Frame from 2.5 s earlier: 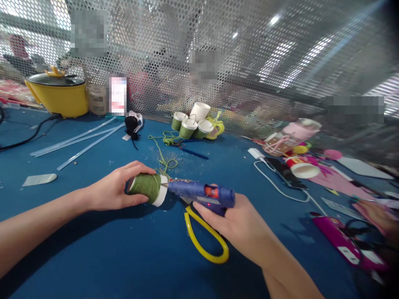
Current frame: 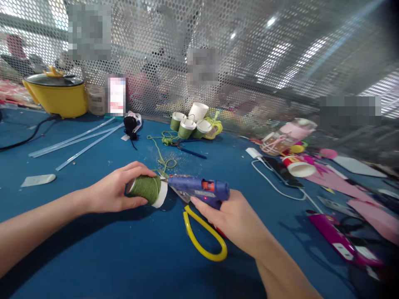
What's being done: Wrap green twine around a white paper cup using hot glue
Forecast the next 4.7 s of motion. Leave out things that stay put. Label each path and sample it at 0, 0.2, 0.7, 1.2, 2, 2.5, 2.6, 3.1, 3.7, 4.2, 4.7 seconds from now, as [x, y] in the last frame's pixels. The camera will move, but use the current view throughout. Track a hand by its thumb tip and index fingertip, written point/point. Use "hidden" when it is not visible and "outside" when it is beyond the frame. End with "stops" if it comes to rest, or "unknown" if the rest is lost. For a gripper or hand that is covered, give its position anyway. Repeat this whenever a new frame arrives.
white paper cup wrapped in green twine: [149, 190] [149, 190] [149, 190] [149, 189] [149, 182] [151, 188] [151, 191] [152, 192] [155, 198] [157, 201] [158, 201]
blue hot glue gun: [202, 189] [200, 187] [201, 189] [206, 183] [205, 169] [211, 181] stops
green twine strand: [162, 159] [162, 159] [162, 159] [162, 159] [162, 159] [159, 164] [161, 166] [162, 168] [165, 174] stops
left hand: [145, 199]/[156, 177] [145, 199]/[156, 178] [145, 199]/[156, 178] [146, 197]/[156, 176] [146, 191]/[155, 172] [148, 197]/[160, 172] [148, 199]/[161, 174] [149, 202]/[163, 174] [151, 209]/[159, 183] [153, 212]/[162, 185] [152, 214]/[162, 186]
right hand: [193, 196]/[194, 204] [192, 194]/[191, 199] [193, 195]/[191, 198] [196, 194]/[207, 211] [202, 170]/[212, 181] [156, 186]/[161, 182] [155, 186]/[160, 186] [162, 186]/[165, 191] [171, 175]/[172, 172] [168, 178]/[168, 174] [167, 180]/[168, 176]

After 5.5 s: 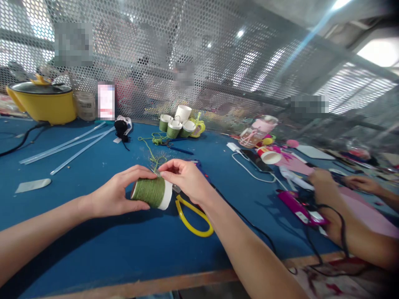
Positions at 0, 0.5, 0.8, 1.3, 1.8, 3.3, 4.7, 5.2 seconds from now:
white paper cup wrapped in green twine: [153, 192] [152, 192] [150, 183] [147, 179] [150, 190] [147, 181] [143, 179] [143, 179]
blue hot glue gun: [201, 170] [201, 170] [201, 170] [201, 170] [201, 170] [195, 155] [188, 181] [187, 181]
green twine strand: [156, 167] [156, 166] [158, 161] [155, 160] [158, 168] [152, 155] stops
left hand: [149, 203]/[157, 179] [149, 203]/[157, 180] [148, 193]/[154, 171] [149, 187]/[149, 166] [149, 199]/[155, 175] [145, 190]/[149, 169] [144, 186]/[146, 168] [145, 185]/[145, 167]
right hand: [160, 174]/[160, 171] [159, 174]/[158, 172] [165, 162]/[169, 175] [158, 174]/[163, 179] [167, 179]/[161, 180] [198, 165]/[196, 159] [181, 188]/[181, 191] [183, 189]/[183, 193]

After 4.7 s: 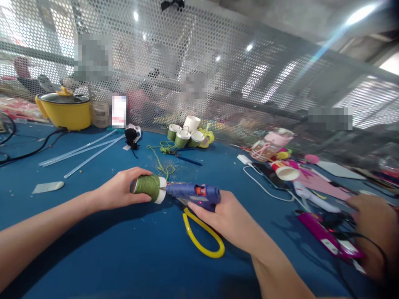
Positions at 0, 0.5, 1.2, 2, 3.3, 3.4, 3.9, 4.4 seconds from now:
white paper cup wrapped in green twine: [150, 188] [150, 188] [151, 189] [153, 195] [152, 192] stops
left hand: [151, 196]/[153, 176] [151, 195]/[152, 176] [149, 198]/[155, 178] [146, 203]/[157, 184] [149, 200]/[156, 180] [150, 200]/[155, 179] [151, 196]/[152, 178] [152, 196]/[153, 177]
right hand: [189, 201]/[188, 203] [191, 202]/[191, 206] [192, 201]/[194, 207] [193, 198]/[192, 201] [194, 200]/[194, 205] [194, 202]/[195, 207] stops

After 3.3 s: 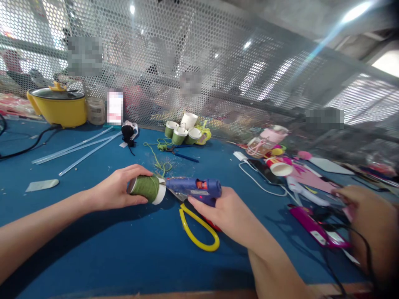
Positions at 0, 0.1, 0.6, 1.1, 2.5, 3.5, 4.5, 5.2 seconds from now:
blue hot glue gun: [196, 188] [196, 188] [196, 191] [196, 191] [198, 185] [197, 187] [201, 171] [193, 170]
right hand: [190, 196]/[190, 201] [190, 198]/[192, 203] [189, 200]/[191, 206] [190, 199]/[191, 204] [189, 194]/[190, 198] [189, 196]/[190, 201] [192, 180]/[203, 191] [188, 165]/[188, 175]

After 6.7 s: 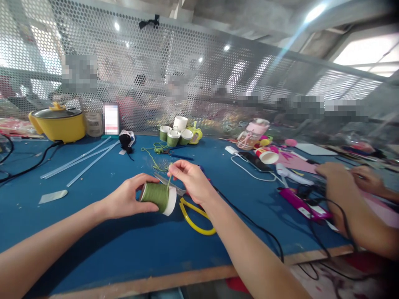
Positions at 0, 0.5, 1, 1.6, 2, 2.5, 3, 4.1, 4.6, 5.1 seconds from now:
white paper cup wrapped in green twine: [158, 197] [160, 200] [160, 199] [161, 198] [161, 197] [160, 195] [153, 184] [159, 199] [158, 199] [153, 185]
blue hot glue gun: [203, 173] [203, 173] [203, 173] [203, 173] [203, 173] [203, 173] [203, 173] [203, 173] [198, 171] [195, 170]
green twine strand: [168, 180] [171, 179] [168, 176] [165, 175] [164, 175] [163, 173] [159, 168] [163, 177] [152, 161] [152, 161]
left hand: [157, 206]/[159, 183] [158, 209]/[160, 187] [157, 212]/[161, 186] [158, 211]/[162, 185] [158, 210]/[162, 185] [158, 208]/[160, 182] [154, 194]/[152, 173] [158, 211]/[159, 183] [157, 208]/[162, 184] [153, 195]/[155, 173]
right hand: [167, 166]/[171, 170] [169, 163]/[173, 170] [166, 169]/[170, 175] [163, 173]/[169, 179] [162, 174]/[168, 179] [164, 171]/[167, 180] [165, 172]/[170, 180] [173, 159]/[158, 165] [180, 155]/[176, 166] [199, 178]/[199, 174]

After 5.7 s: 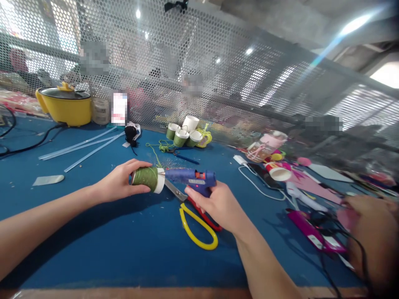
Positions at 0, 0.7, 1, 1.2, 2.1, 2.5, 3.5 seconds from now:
left hand: [150, 186]/[152, 167] [150, 186]/[151, 167] [149, 185]/[152, 166] [149, 186]/[152, 167] [147, 188]/[156, 171] [149, 186]/[153, 168] [146, 187]/[158, 175]

